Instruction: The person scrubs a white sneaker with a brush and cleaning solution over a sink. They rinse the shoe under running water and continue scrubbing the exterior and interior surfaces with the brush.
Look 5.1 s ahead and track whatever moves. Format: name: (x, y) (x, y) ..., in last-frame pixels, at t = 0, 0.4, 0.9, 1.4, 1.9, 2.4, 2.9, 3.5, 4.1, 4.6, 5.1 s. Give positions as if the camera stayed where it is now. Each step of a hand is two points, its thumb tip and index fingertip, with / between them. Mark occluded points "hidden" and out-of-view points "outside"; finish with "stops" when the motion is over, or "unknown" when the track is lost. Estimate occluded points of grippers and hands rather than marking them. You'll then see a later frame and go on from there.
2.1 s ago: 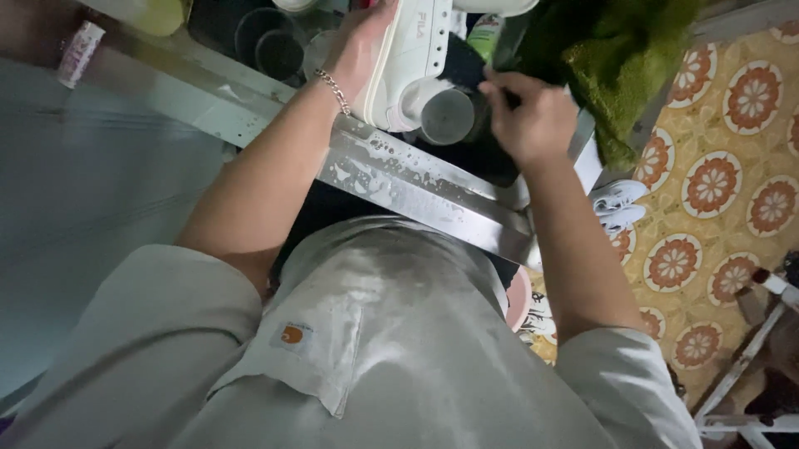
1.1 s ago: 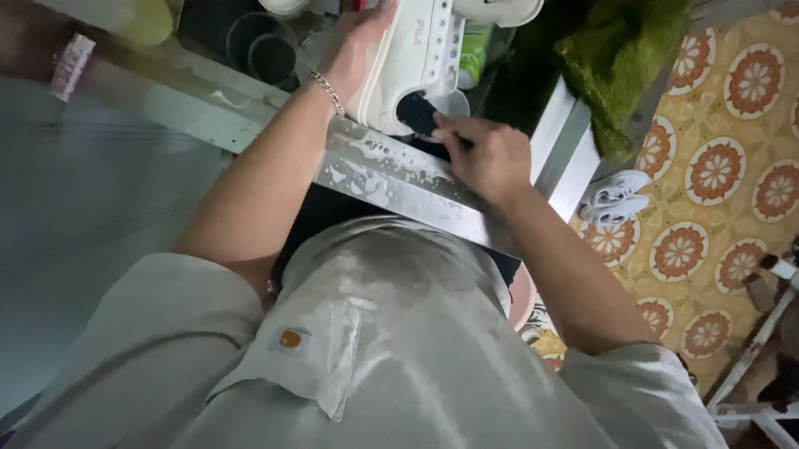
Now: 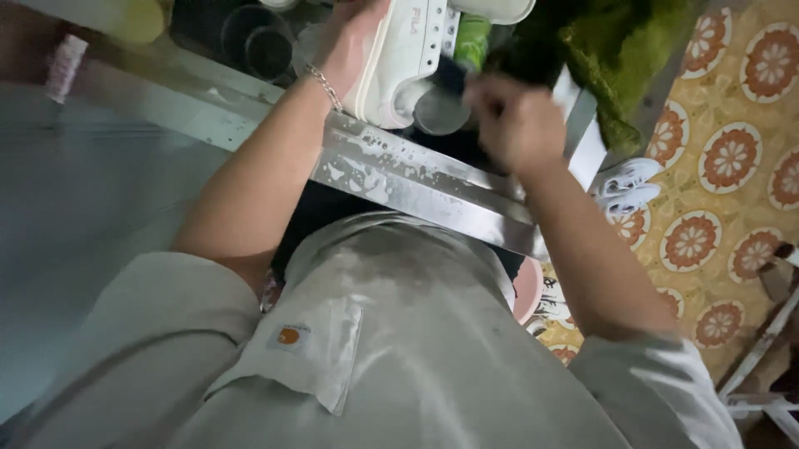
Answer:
white FILA sneaker: (402, 54) (404, 48) (409, 46) (412, 55) (411, 54) (415, 53) (416, 50) (415, 61) (415, 63) (418, 54) (413, 61)
black scrub brush: (457, 80) (421, 127) (420, 116) (448, 95) (435, 116) (423, 135) (426, 122) (430, 106) (431, 112) (467, 90) (484, 95)
left hand: outside (373, 6)/(386, 7) (379, 2)/(385, 38) (389, 20)/(408, 35) (389, 4)/(407, 27) (384, 17)/outside (397, 7)/(385, 48) (400, 7)/(416, 15) (404, 7)/(425, 4) outside/(396, 38) (399, 6)/(419, 17)
right hand: (473, 96)/(469, 91) (440, 141)/(432, 145) (430, 125)/(432, 139) (461, 91)/(458, 113) (506, 108)/(489, 90) (440, 144)/(439, 158) (492, 109)/(468, 86) (454, 107)/(442, 107) (458, 123)/(446, 114) (498, 121)/(479, 114) (498, 103)/(494, 97)

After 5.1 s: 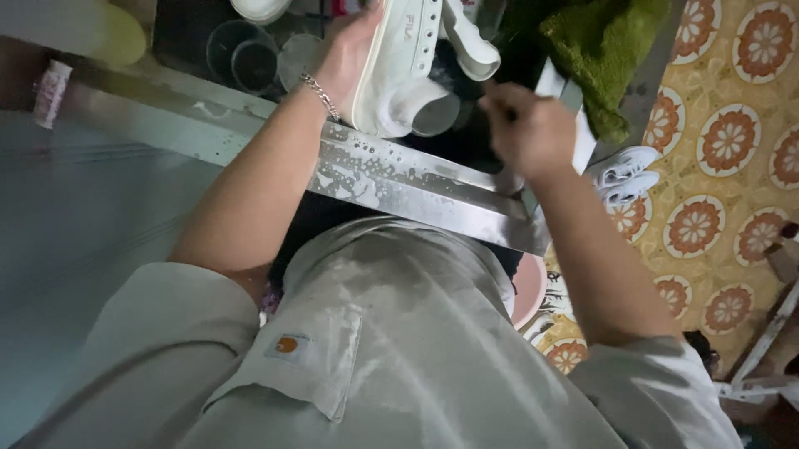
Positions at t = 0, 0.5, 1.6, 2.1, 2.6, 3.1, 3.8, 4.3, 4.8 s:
white FILA sneaker: (399, 60) (398, 53) (417, 135) (363, 107) (365, 137) (395, 163) (412, 179) (423, 189) (418, 189)
black scrub brush: (472, 90) (408, 107) (569, 17) (529, 82) (433, 114) (463, 72) (388, 91) (415, 65) (428, 48)
left hand: (380, 5)/(403, 15) (356, 9)/(375, 34) (390, 101)/(427, 131) (153, 62)/(229, 14) (307, 80)/(323, 50) (365, 30)/(405, 57) (408, 68)/(421, 52) (403, 70)/(417, 52) (413, 81)/(421, 61)
right hand: (487, 97)/(482, 91) (425, 122)/(439, 127) (529, 76)/(571, 65) (473, 136)/(476, 142) (461, 138)/(461, 166) (450, 66)/(453, 57) outside outside outside

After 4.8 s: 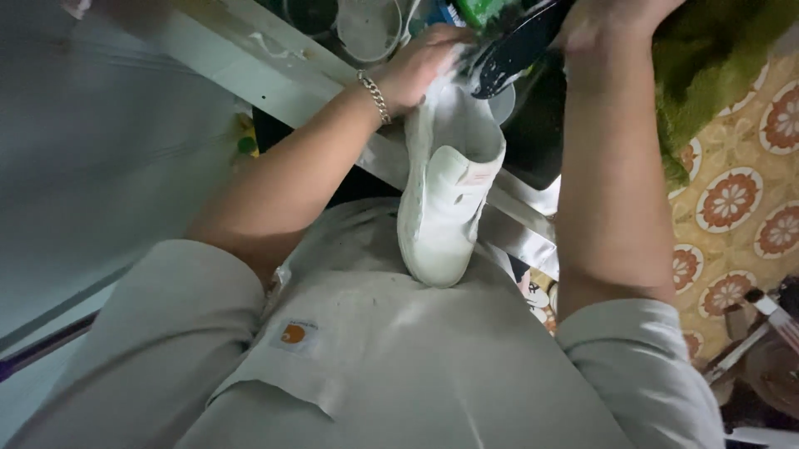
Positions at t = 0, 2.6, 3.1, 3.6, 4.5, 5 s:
black scrub brush: (518, 47) hidden (491, 74) (514, 64) (481, 90) (499, 68)
left hand: (478, 72)/(491, 53) (470, 73)/(473, 61) (445, 62)/(470, 41) (452, 89)/(472, 40) (457, 62)/(473, 40) (452, 75)/(471, 37)

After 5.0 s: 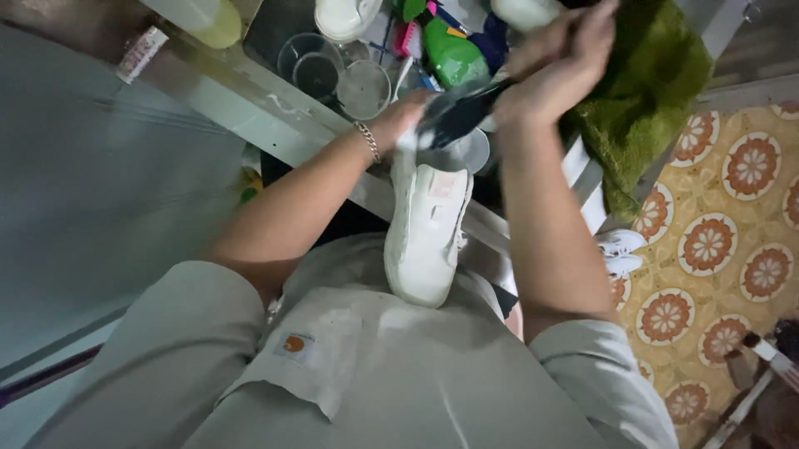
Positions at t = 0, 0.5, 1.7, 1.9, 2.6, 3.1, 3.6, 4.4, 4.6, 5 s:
white FILA sneaker: (427, 212) (424, 212) (427, 196) (454, 132) (498, 50) (489, 24) (501, 15) (473, 67) (475, 65) (511, 24)
black scrub brush: (464, 112) (471, 100) (527, 73) hidden hidden hidden hidden hidden hidden hidden
left hand: (434, 125)/(448, 94) (430, 101)/(447, 101) (428, 128)/(456, 108) (414, 59)/(432, 50) outside outside (464, 7)/outside (477, 19)/outside (473, 12)/outside (453, 16)/outside
right hand: (589, 6)/(558, 41) outside/(545, 7) (520, 69)/(524, 52) (515, 101)/(509, 88) (482, 44)/(560, 37) (487, 9)/(528, 3) (490, 2)/outside (437, 83)/(504, 37) (439, 76)/(502, 39) (500, 8)/(560, 7)

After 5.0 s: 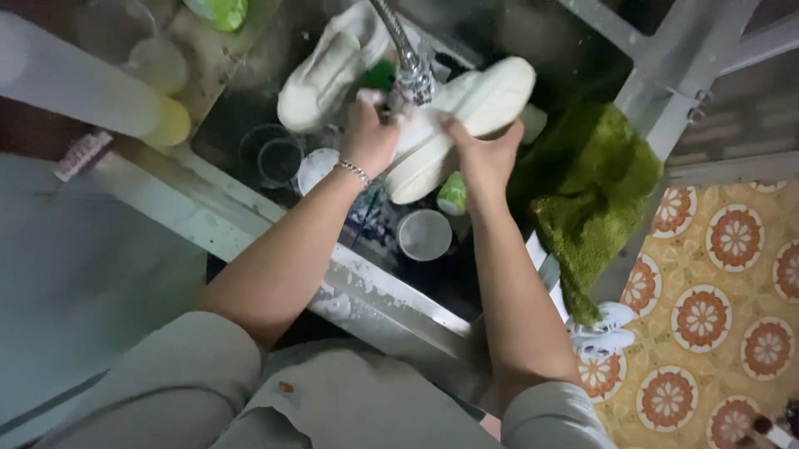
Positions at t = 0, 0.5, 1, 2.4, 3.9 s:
white FILA sneaker: (459, 125) (478, 118) (466, 120) (465, 119) (458, 112)
left hand: (406, 115)/(399, 100) (458, 121)/(436, 98) (462, 116)/(436, 99) (464, 101)/(436, 91) (455, 107)/(444, 85)
right hand: (441, 115)/(504, 111) (486, 88)/(520, 109) (452, 109)/(494, 127) (458, 103)/(487, 122) (455, 112)/(468, 102)

